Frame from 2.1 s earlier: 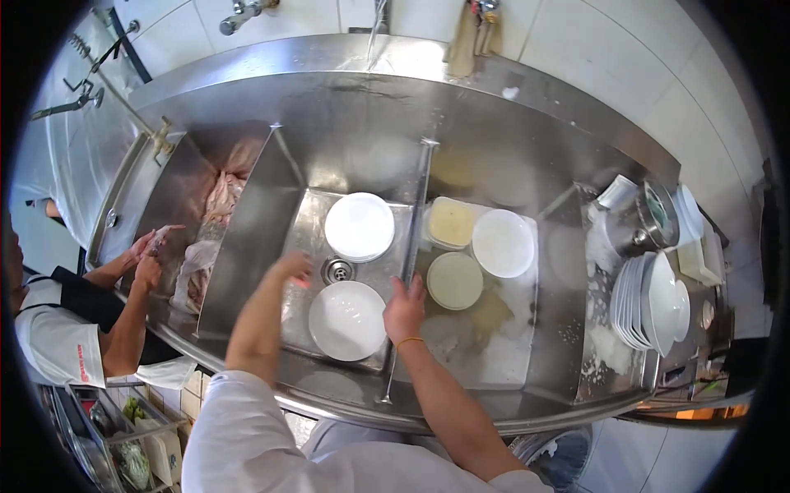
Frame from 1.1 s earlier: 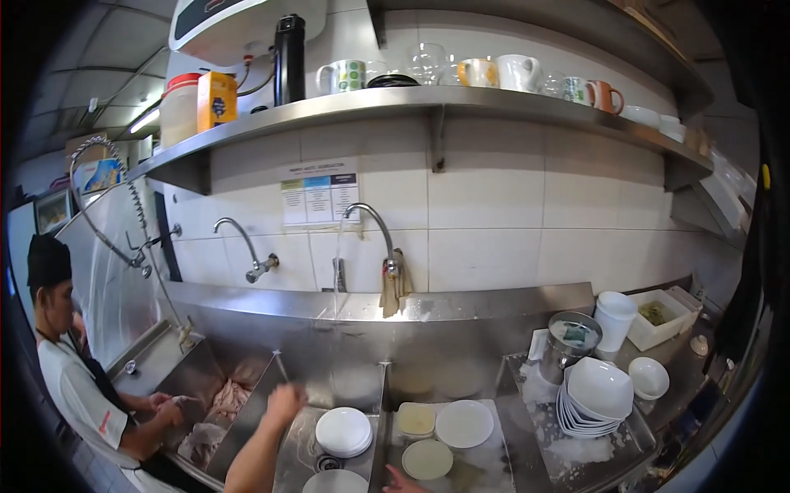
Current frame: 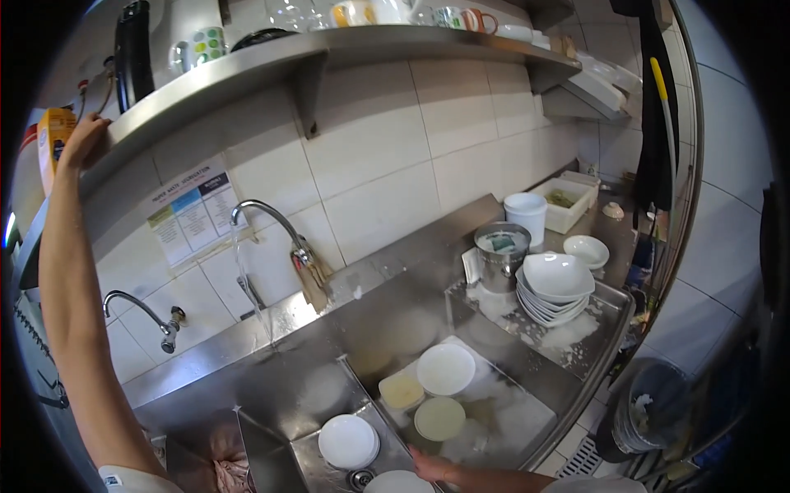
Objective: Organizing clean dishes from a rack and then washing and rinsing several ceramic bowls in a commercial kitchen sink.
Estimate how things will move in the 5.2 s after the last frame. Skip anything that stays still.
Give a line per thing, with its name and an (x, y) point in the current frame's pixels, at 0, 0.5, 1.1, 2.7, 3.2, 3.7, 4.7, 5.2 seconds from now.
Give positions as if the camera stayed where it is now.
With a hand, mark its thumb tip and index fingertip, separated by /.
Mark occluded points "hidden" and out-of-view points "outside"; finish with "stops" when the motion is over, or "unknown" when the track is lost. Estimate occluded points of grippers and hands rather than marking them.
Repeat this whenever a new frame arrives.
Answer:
round metal sink strainer plug: hidden hidden hidden outside outside (131, 466) hidden hidden
left hand: (104, 121)/(103, 122) (228, 363)/(224, 349) outside outside outside (184, 472)/(187, 465) unknown
right hand: (415, 467)/(410, 447) (431, 454)/(427, 436) (409, 462)/(401, 441) (414, 462)/(415, 446) (420, 461)/(427, 443) (432, 465)/(438, 446) unknown

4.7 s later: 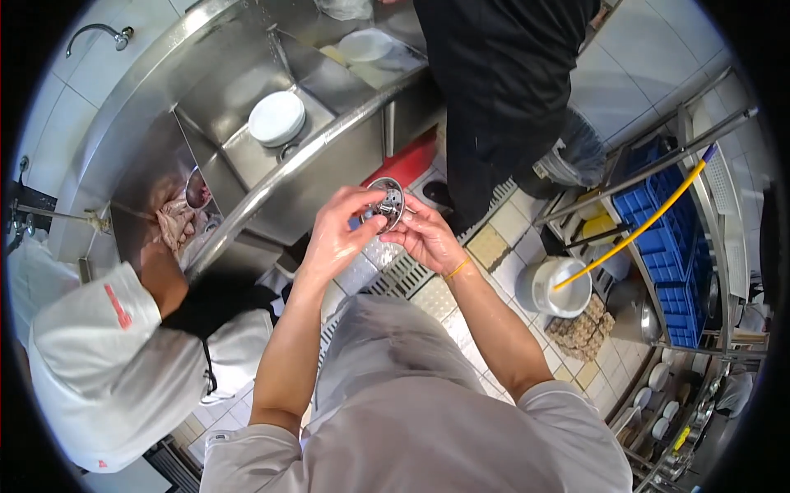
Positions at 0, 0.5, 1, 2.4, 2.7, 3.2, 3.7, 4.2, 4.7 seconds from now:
round metal sink strainer plug: (384, 205) (348, 322) (287, 374) (299, 409) (292, 395) (300, 430) (250, 278) (221, 93) (280, 124)
left hand: (376, 219)/(378, 194) (358, 314)/(359, 299) (313, 348)/(311, 334) (298, 402)/(302, 404) (293, 390)/(297, 387) (302, 428)/(304, 425) (278, 275)/(278, 270) (230, 114)/(234, 113) (283, 144)/(280, 147)
right hand: (403, 213)/(387, 193) (378, 300)/(362, 279) (329, 327)/(313, 313) (435, 340)/(438, 332) (409, 331)/(411, 320) (340, 300)/(338, 287) (288, 171)/(293, 157) (340, 57)/(349, 49) (331, 66)/(331, 59)

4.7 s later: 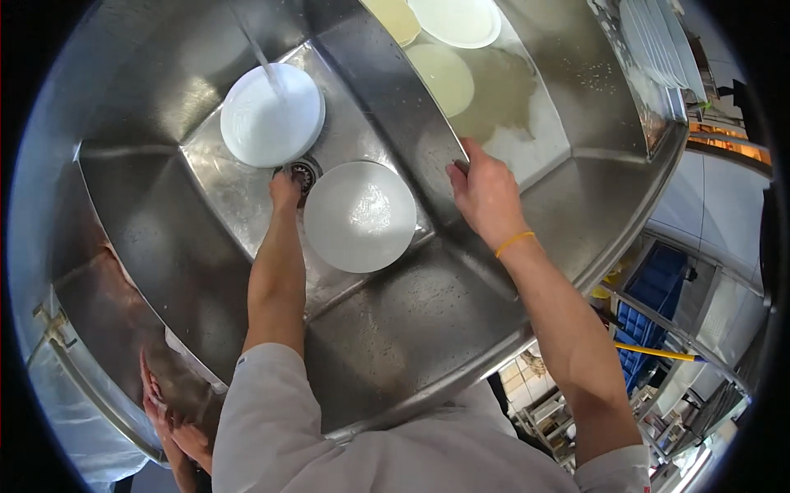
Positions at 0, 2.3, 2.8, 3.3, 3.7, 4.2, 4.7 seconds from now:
white square ceramic bowl: (683, 49) (683, 49) (675, 46) (689, 51) hidden outside outside
right hand: (455, 169)/(458, 141) (708, 135)/(705, 132) (686, 80)/(681, 81) (695, 86)/(687, 82) (693, 51)/(675, 35) outside outside

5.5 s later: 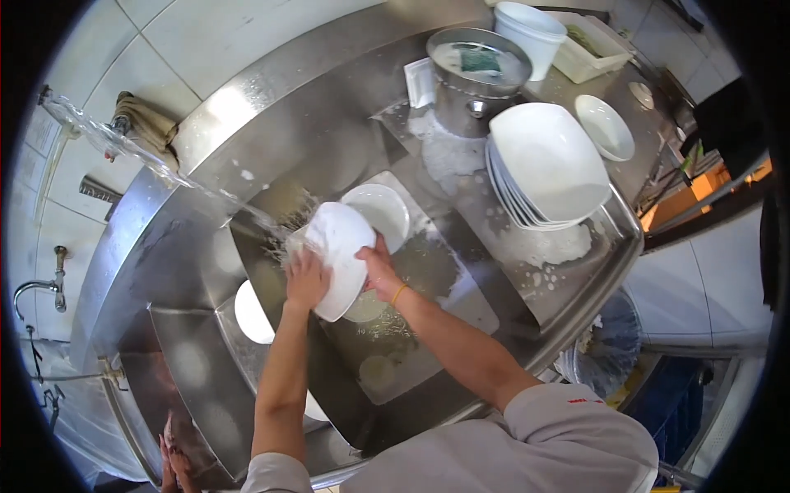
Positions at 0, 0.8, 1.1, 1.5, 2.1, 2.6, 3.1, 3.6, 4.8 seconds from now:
white square ceramic bowl: (331, 259) (402, 308) (329, 360) (289, 386) (333, 399) (312, 418) stops
white square ceramic bowl: (549, 161) (549, 161) (549, 161) (549, 161) (597, 157) (580, 175) (589, 177) (359, 244) (325, 293)
left hand: (331, 269)/(321, 247) (410, 313)/(410, 296) (343, 371)/(342, 351) (266, 403)/(259, 401) (310, 412)/(299, 407) (356, 319)/(355, 301) (537, 222)/(527, 201) (308, 259)/(301, 237) (313, 283)/(312, 277)
right hand: (358, 254)/(368, 228) (442, 377)/(429, 323) (605, 158)/(626, 138) (623, 182)/(641, 170) (621, 190)/(635, 180) (611, 182)/(626, 177) (654, 193)/(660, 187) (393, 262)/(380, 244) (283, 260)/(288, 246)

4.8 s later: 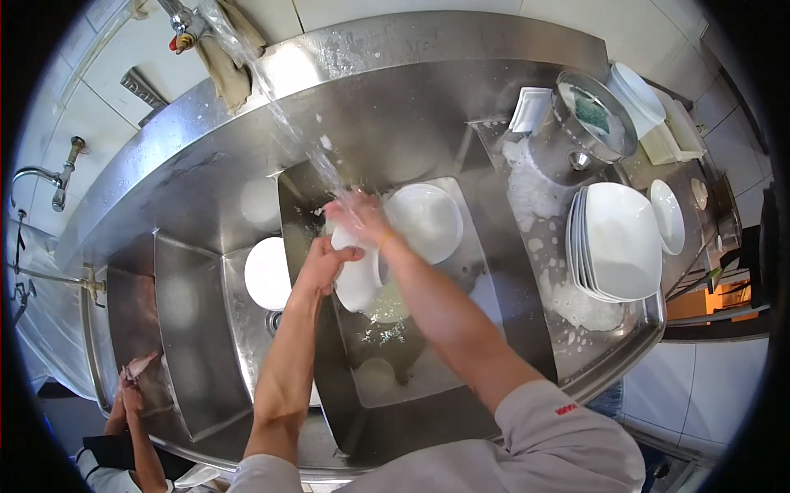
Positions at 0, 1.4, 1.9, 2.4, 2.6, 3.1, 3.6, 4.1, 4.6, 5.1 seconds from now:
white square ceramic bowl: (355, 265) (422, 238) (440, 245) (322, 362) (203, 389) (289, 382) (317, 382) stops
white square ceramic bowl: (622, 242) (622, 242) (622, 242) (622, 242) (622, 242) (642, 243) (539, 267) (400, 262) (398, 238) (415, 234)
left hand: (359, 253)/(358, 246) (388, 240)/(372, 239) (385, 223)/(382, 213) (245, 330)/(254, 301) (161, 377)/(150, 358) (265, 384)/(260, 376) (283, 389)/(283, 385) (356, 270)/(347, 247) (418, 224)/(421, 193) (439, 275)/(443, 254)
right hand: (327, 217)/(334, 204) (444, 270)/(472, 223) (467, 279)/(457, 266) (667, 254)/(662, 256) (653, 239)/(653, 231) (695, 233)/(700, 226) (641, 262)/(638, 253) (444, 280)/(449, 274) (430, 257)/(430, 251) (451, 233)/(453, 236)

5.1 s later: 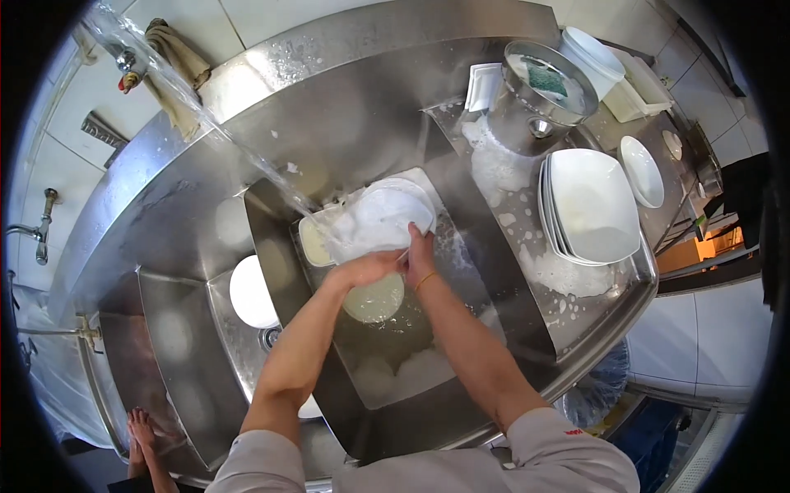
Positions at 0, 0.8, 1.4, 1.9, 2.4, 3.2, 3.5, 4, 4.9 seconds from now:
white square ceramic bowl: (370, 229) (340, 229) (393, 290) (569, 353) (640, 482) outside (259, 411) (305, 379) (279, 388)
white square ceramic bowl: (594, 206) (594, 206) (594, 206) (594, 206) (594, 206) (594, 206) (592, 190) (637, 206) (343, 264)
left hand: (401, 267)/(403, 245) (350, 249)/(341, 236) (418, 271)/(413, 253) (530, 327)/(524, 308) (604, 427)/(606, 413) outside (225, 430)/(222, 427) (274, 403)/(264, 397) (373, 253)/(363, 225)
right hand: (407, 223)/(412, 225) (356, 235)/(341, 242) (423, 350)/(440, 279) (595, 391)/(625, 322) outside/(679, 479) (644, 239)/(637, 231) (627, 221)/(625, 212) (668, 248)/(676, 225) (378, 283)/(382, 258)

